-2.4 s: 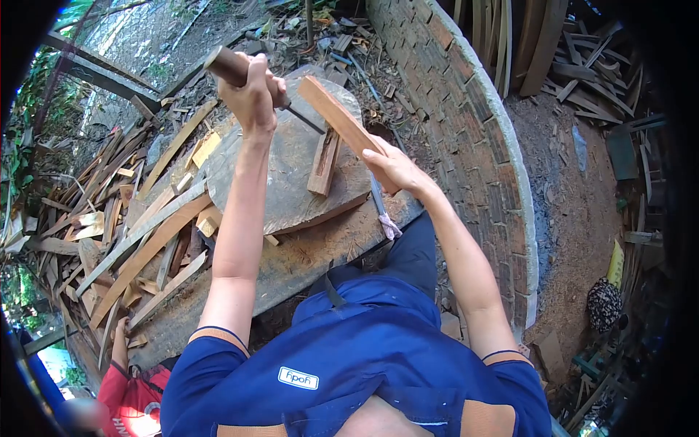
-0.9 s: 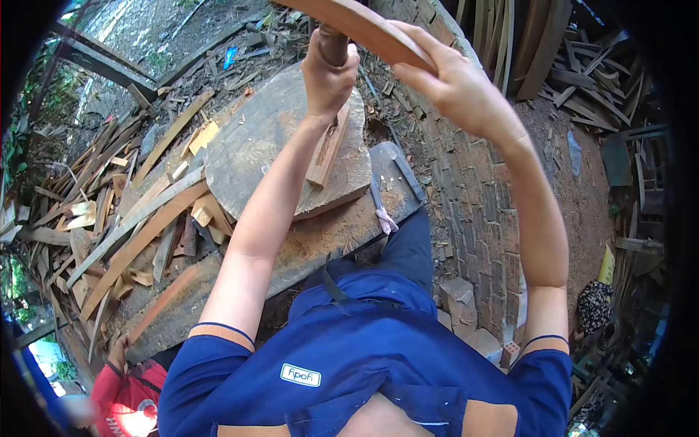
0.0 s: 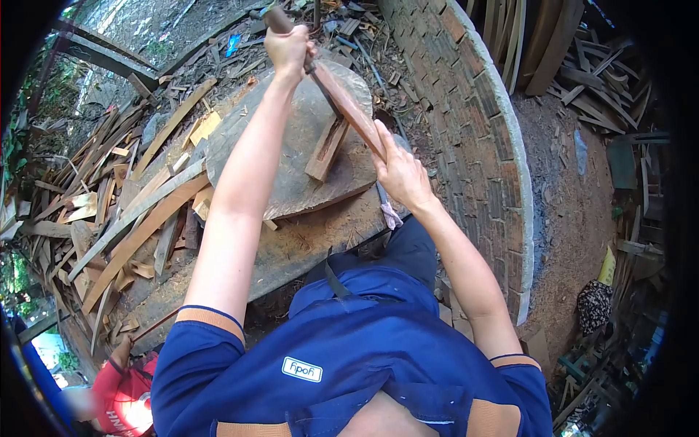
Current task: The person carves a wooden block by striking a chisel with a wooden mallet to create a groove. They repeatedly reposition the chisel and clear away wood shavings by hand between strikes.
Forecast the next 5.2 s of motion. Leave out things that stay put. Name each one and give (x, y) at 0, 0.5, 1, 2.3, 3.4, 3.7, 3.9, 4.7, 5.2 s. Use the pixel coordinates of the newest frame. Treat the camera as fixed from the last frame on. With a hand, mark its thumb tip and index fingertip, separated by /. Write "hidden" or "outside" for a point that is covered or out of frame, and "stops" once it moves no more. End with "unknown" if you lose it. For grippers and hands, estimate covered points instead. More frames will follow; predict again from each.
wooden-handled chisel: (303, 61) (275, 85) (316, 76) (403, 102) (275, 87) (280, 81) (287, 90) (279, 79) (317, 51)
curved wooden stick mallet: (347, 107) (352, 112) (352, 109) (470, 95) (349, 113) (348, 115) (351, 117) (381, 81) (420, 39)
left hand: (307, 27)/(299, 29) (275, 35)/(269, 49) (280, 21)/(302, 21) (433, 101)/(429, 88) (264, 42)/(261, 57) (261, 50)/(260, 50) (308, 91)/(306, 75) (270, 32)/(264, 46) (346, 34)/(318, 33)
right hand: (376, 159)/(381, 119) (374, 158)/(381, 120) (373, 158)/(381, 123) (485, 162)/(493, 125) (374, 156)/(377, 125) stops

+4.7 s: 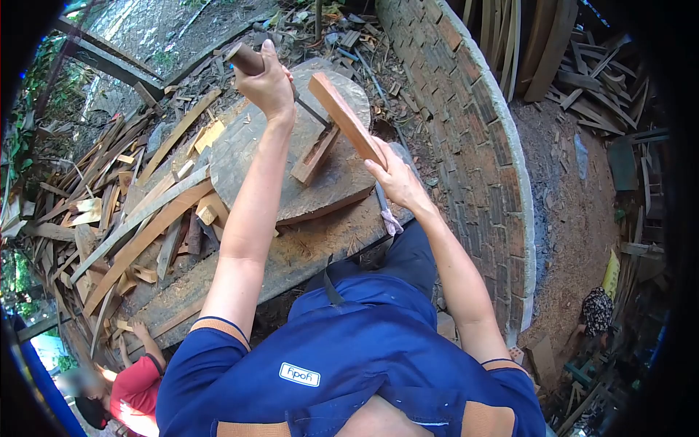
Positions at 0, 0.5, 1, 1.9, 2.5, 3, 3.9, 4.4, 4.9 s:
wooden-handled chisel: (280, 86) (314, 59) (322, 62) (264, 123) (278, 99) (284, 98) (287, 102) (302, 80) (310, 85)
curved wooden stick mallet: (373, 84) (404, 41) (341, 44) (368, 109) (346, 125) (345, 123) (346, 123) (417, 50) (348, 58)
left hand: (270, 41)/(265, 55) (341, 42)/(315, 41) (344, 46)/(332, 46) (224, 115)/(238, 120) (282, 63)/(281, 80) (260, 54)/(279, 50) (301, 66)/(294, 76) (326, 65)/(314, 65) (335, 78)/(322, 69)

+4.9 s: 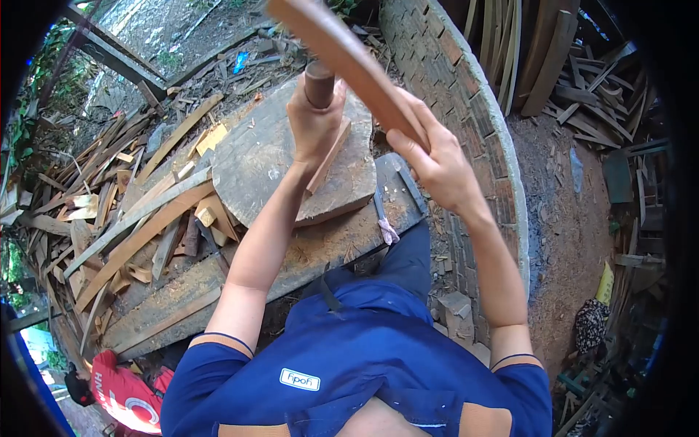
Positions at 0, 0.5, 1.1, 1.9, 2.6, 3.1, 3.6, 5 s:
wooden-handled chisel: (319, 92) (336, 212) (283, 132) (290, 124) (377, 143) (368, 139) (252, 129) (350, 117)
curved wooden stick mallet: (358, 68) (335, 137) (337, 137) (337, 138) (494, 83) (435, 135) (334, 133) (330, 94)
left hand: (343, 87)/(330, 77) (371, 195)/(353, 192) (303, 96)/(294, 104) (305, 91)/(300, 100) (400, 140)/(397, 131) (394, 135)/(390, 124) (251, 92)/(246, 103) (372, 108)/(364, 98)
right hand: (390, 136)/(394, 88) (361, 178)/(365, 148) (359, 178)/(364, 149) (361, 179)/(365, 149) (478, 128)/(474, 106) (446, 200)/(450, 170) (361, 172)/(367, 144) (369, 160)/(370, 139)

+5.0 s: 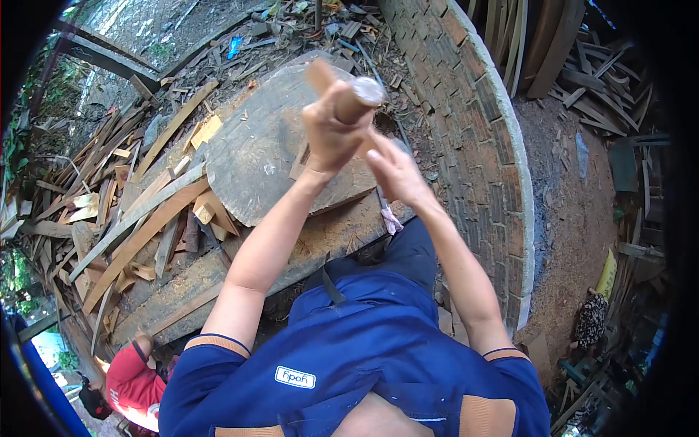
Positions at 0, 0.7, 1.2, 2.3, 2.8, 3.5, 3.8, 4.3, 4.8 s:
wooden-handled chisel: (347, 111) (341, 108) (284, 120) (255, 122) (270, 105) (277, 107) (281, 111) (263, 161) (242, 137)
curved wooden stick mallet: (325, 83) (414, 93) (333, 130) (320, 120) (330, 105) (317, 93) (328, 132) (312, 124) (310, 123)
left hand: (371, 100)/(363, 90) (371, 93)/(358, 87) (314, 100)/(309, 106) (275, 93)/(263, 101) (296, 88)/(284, 91) (303, 92)/(295, 94) (307, 98)/(299, 100) (280, 133)/(278, 142) (258, 107)/(250, 116)
right hand: (370, 154)/(371, 130) (444, 175)/(447, 126) (348, 156)/(348, 123) (351, 158)/(353, 125) (356, 145)/(355, 116) (380, 160)/(370, 95) (349, 158)/(345, 125) (344, 161)/(342, 126) (345, 163)/(344, 127)

